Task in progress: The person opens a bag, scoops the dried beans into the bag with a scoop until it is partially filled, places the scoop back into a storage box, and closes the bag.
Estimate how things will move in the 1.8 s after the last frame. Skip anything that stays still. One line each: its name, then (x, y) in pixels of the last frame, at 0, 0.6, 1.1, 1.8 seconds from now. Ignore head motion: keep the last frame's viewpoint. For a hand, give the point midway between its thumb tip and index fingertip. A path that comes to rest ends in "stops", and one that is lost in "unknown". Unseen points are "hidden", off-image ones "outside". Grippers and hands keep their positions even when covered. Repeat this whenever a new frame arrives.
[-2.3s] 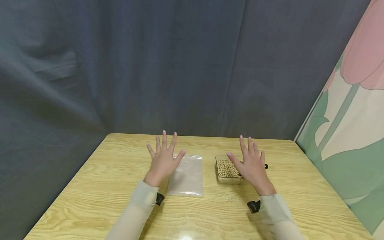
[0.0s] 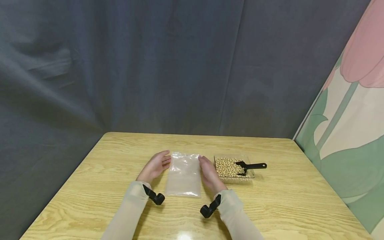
left hand: (173, 152) (174, 153) (173, 150) (178, 146)

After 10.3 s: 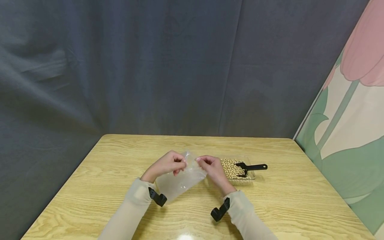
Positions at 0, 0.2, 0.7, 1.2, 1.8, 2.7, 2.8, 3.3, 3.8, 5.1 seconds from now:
left hand: (187, 168) (187, 169) (186, 170) (187, 168) (190, 157) (192, 157) (193, 157) (193, 159) (195, 163) (192, 162)

